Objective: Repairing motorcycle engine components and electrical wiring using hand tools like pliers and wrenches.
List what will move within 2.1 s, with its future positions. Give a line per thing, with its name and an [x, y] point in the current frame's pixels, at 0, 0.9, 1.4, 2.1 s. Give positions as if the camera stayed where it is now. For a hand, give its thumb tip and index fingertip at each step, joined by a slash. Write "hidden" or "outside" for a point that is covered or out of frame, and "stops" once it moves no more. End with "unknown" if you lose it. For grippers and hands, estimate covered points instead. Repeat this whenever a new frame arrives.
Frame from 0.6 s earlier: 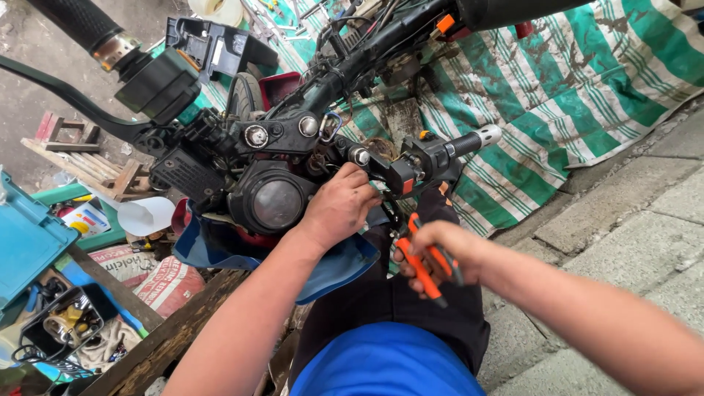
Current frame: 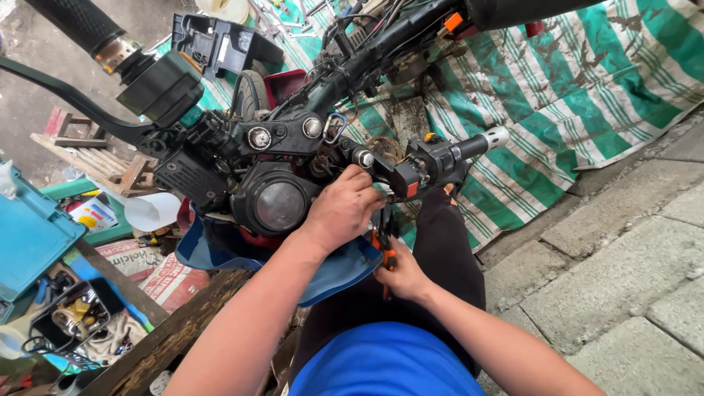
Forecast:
orange-handled pliers: [386, 246] [395, 252] [400, 253] [378, 238]
right hand: [375, 267]/[375, 251] [389, 273]/[384, 271] [399, 280]/[398, 267] [365, 247]/[369, 249]

